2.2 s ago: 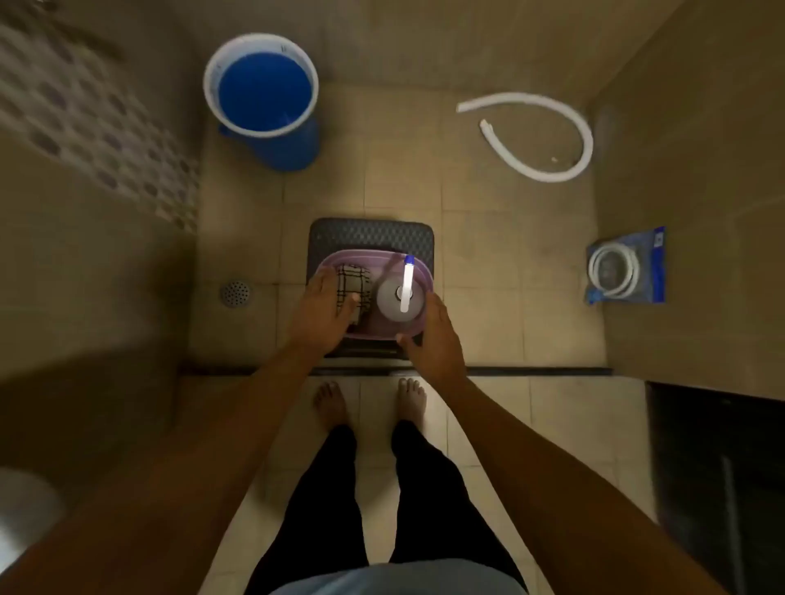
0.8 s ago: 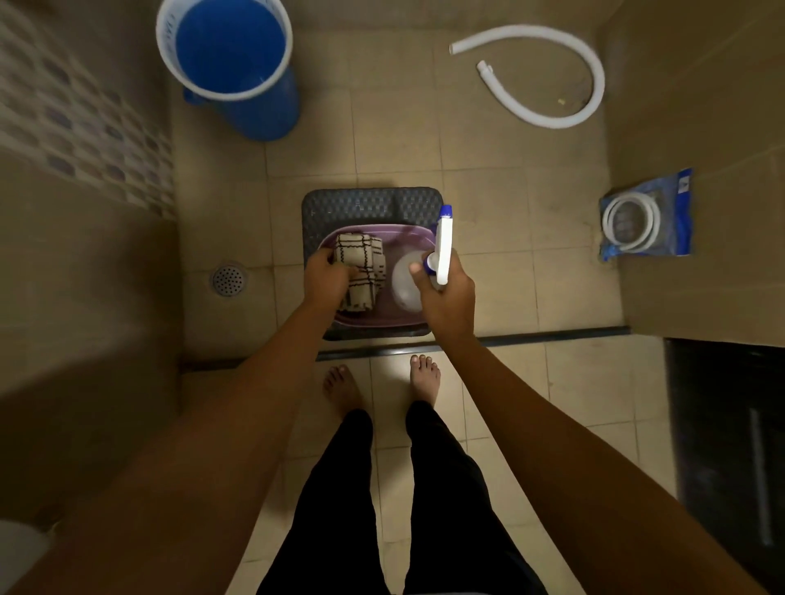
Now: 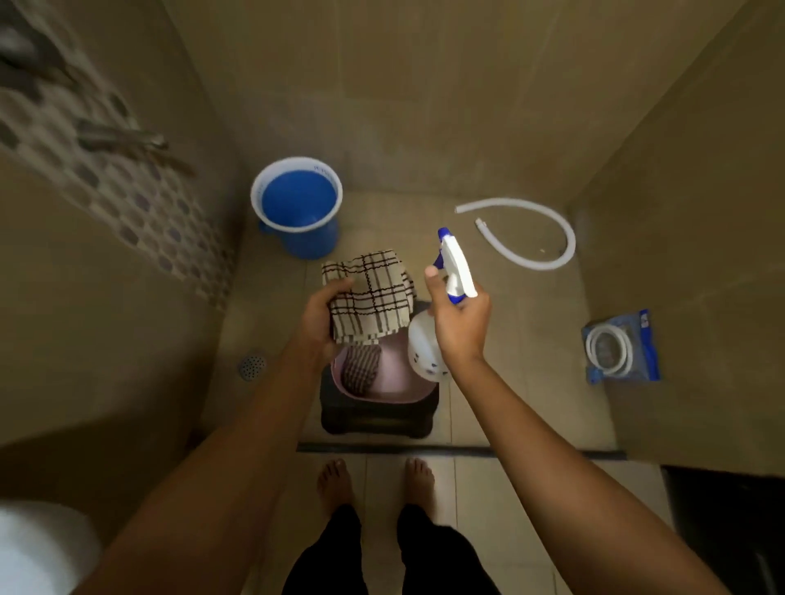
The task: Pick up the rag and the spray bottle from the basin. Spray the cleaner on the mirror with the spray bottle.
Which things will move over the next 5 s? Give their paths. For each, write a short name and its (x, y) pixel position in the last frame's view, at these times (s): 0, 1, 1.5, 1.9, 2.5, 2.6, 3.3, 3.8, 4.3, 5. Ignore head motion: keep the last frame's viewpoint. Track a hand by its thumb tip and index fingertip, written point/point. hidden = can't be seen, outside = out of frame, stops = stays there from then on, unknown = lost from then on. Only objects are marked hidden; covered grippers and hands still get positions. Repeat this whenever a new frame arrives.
beige plaid rag: (369, 297) outside hidden hidden hidden hidden hidden hidden hidden hidden
white spray bottle with blue nozzle: (440, 321) (144, 417) hidden hidden hidden hidden hidden hidden hidden hidden
left hand: (358, 287)/(381, 284) outside unknown
right hand: (429, 270)/(435, 294) outside unknown

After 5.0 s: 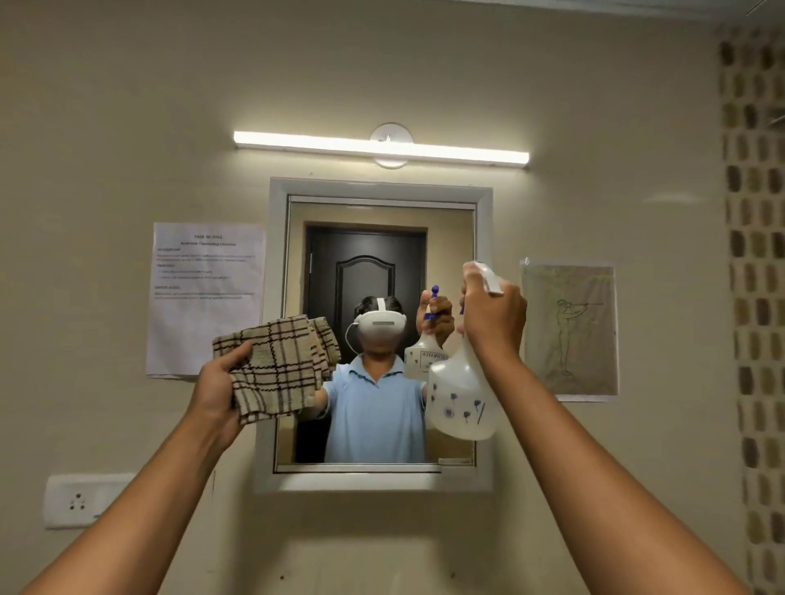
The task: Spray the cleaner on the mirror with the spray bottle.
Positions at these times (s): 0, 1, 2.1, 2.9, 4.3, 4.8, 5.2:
beige plaid rag: (275, 367) (219, 382) (269, 400) (175, 431) (202, 471) (185, 487) (243, 497)
white spray bottle with blue nozzle: (466, 368) (329, 375) (451, 460) (313, 527) outside outside outside
left hand: (254, 344)/(284, 343) (198, 357)/(227, 354) (248, 378)/(280, 376) (156, 407)/(191, 403) (185, 444)/(212, 442) (168, 460)/(193, 458) (227, 470)/(253, 469)
right hand: (473, 262)/(458, 290) (317, 264)/(312, 301) (452, 356)/(445, 379) (305, 410)/(298, 440) (335, 475)/(333, 507) (351, 488)/(346, 523) (422, 496)/(414, 530)

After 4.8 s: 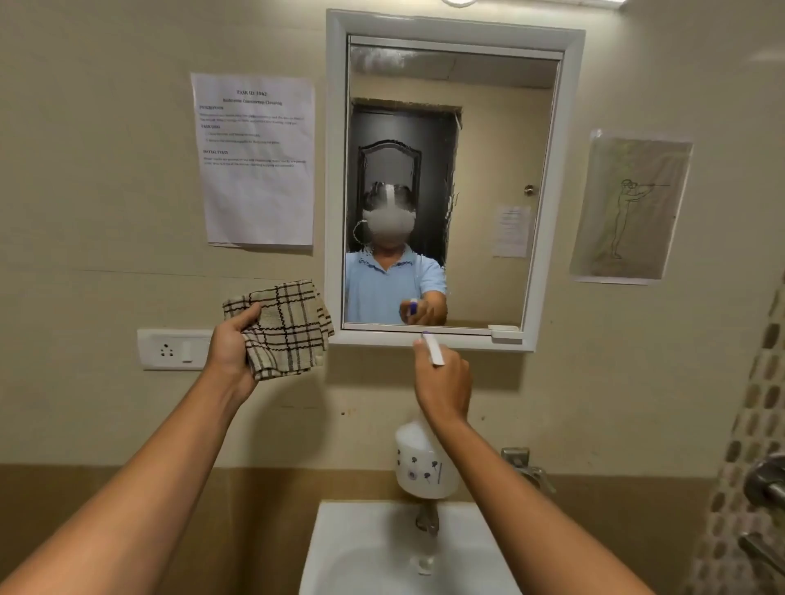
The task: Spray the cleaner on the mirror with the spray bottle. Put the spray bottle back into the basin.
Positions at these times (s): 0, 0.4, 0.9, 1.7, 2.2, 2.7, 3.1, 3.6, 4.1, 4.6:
beige plaid rag: (281, 329) (329, 340) (409, 366) (713, 518) outside outside outside outside outside outside
white spray bottle with blue nozzle: (427, 436) (486, 444) (552, 467) outside outside outside outside outside outside outside
left hand: (261, 307)/(287, 304) (311, 319)/(338, 318) (390, 348)/(419, 344) (690, 492)/(717, 501) outside outside outside outside outside outside
right hand: (423, 338)/(419, 364) (487, 346)/(480, 370) (555, 371)/(547, 401) outside outside outside outside outside outside outside

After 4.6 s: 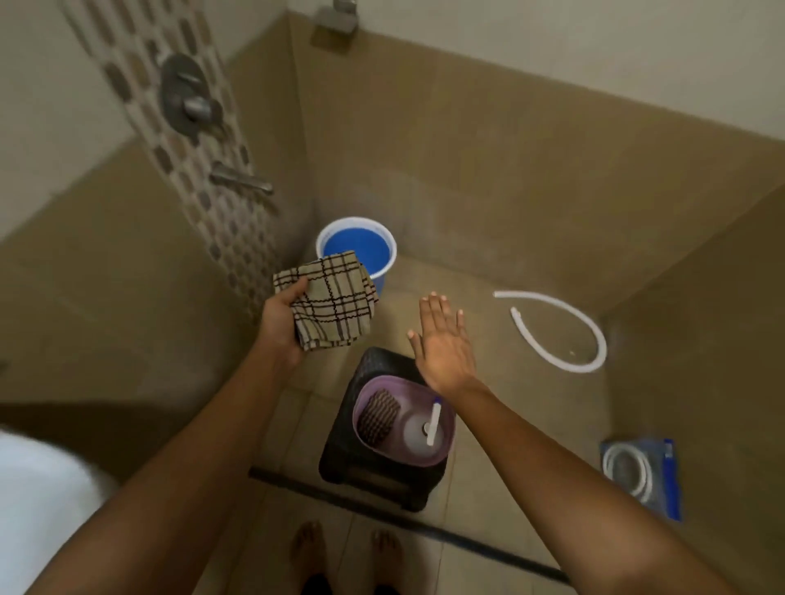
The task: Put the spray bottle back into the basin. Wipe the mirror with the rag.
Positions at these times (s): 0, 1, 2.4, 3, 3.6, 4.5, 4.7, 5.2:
beige plaid rag: (329, 301) outside hidden hidden hidden hidden hidden hidden
left hand: (306, 284)/(331, 280) outside unknown
right hand: (415, 328)/(427, 298) outside unknown

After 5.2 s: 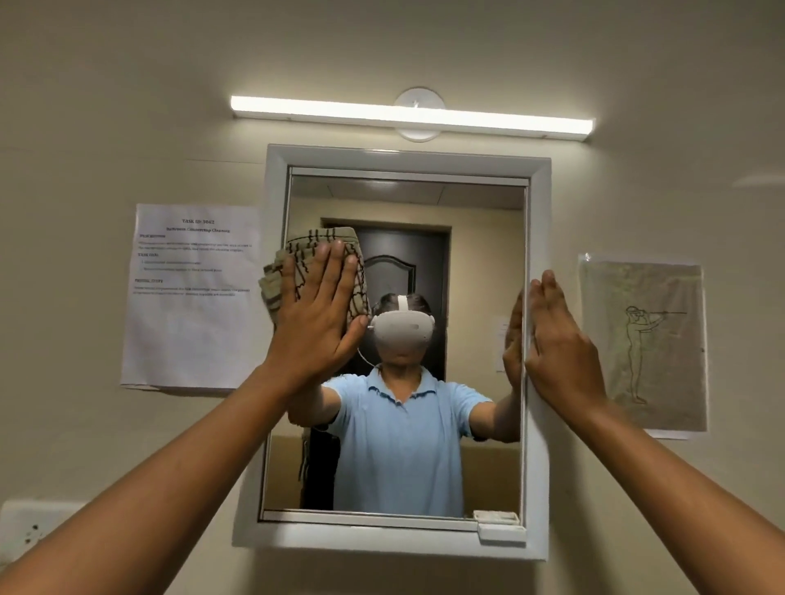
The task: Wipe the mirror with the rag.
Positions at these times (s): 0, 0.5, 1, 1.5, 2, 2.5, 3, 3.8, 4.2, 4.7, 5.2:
beige plaid rag: (319, 277) (459, 267) (476, 322) (316, 320) (385, 352) (487, 355) (357, 371) (432, 402) (487, 443) (430, 460) (281, 465)
left hand: (363, 312)/(349, 255) (503, 305)/(496, 249) (505, 372)/(509, 316) (355, 358)/(348, 301) (431, 390)/(418, 333) (526, 402)/(523, 344) (390, 416)/(392, 358) (475, 444)/(468, 384) (526, 492)/(526, 434) (451, 504)/(470, 454) (310, 508)/(310, 448)
right hand: (542, 332)/(538, 279) (545, 348)/(539, 289) (551, 366)/(546, 303) (548, 370)/(544, 309) (552, 399)/(541, 330) (551, 411)/(547, 346) (552, 421)/(545, 353) (550, 461)/(544, 385) (561, 474)/(547, 400) (561, 498)/(546, 418) (546, 485)/(544, 419)

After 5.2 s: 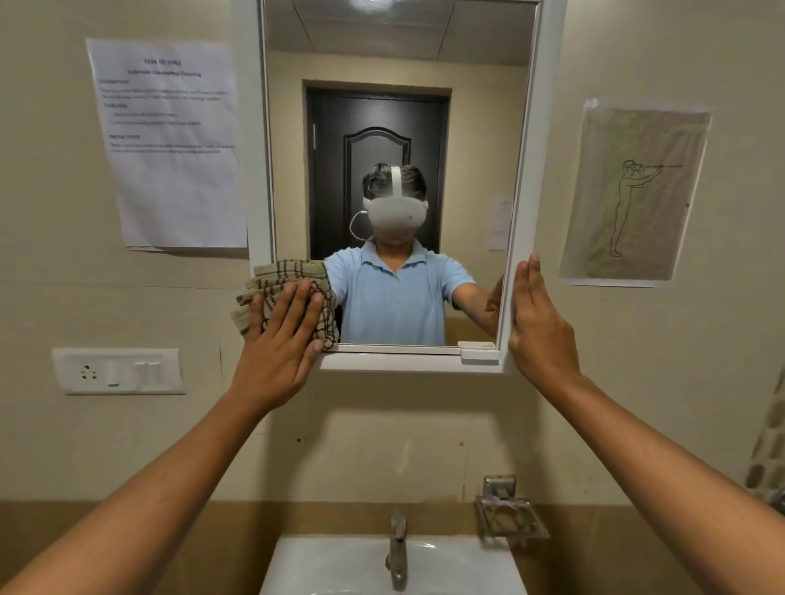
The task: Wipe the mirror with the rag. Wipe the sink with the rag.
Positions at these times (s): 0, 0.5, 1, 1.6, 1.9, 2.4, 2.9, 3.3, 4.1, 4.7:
beige plaid rag: (290, 307) (359, 341) (421, 351) (327, 589) outside (290, 539) (354, 563) (311, 562) (354, 562) (432, 578)
left hand: (319, 339)/(314, 293) (358, 382)/(390, 333) (420, 370)/(450, 354) (298, 587)/(332, 523) outside/(316, 587) (288, 564)/(292, 516) outside/(373, 559) outside/(325, 551) outside/(374, 566) outside/(445, 576)
right hand: (520, 317)/(525, 263) (514, 321)/(522, 264) (516, 346)/(518, 290) (452, 584)/(440, 523) outside outside/(443, 558) outside/(454, 574) outside/(455, 573) outside/(473, 558) outside/(492, 560)

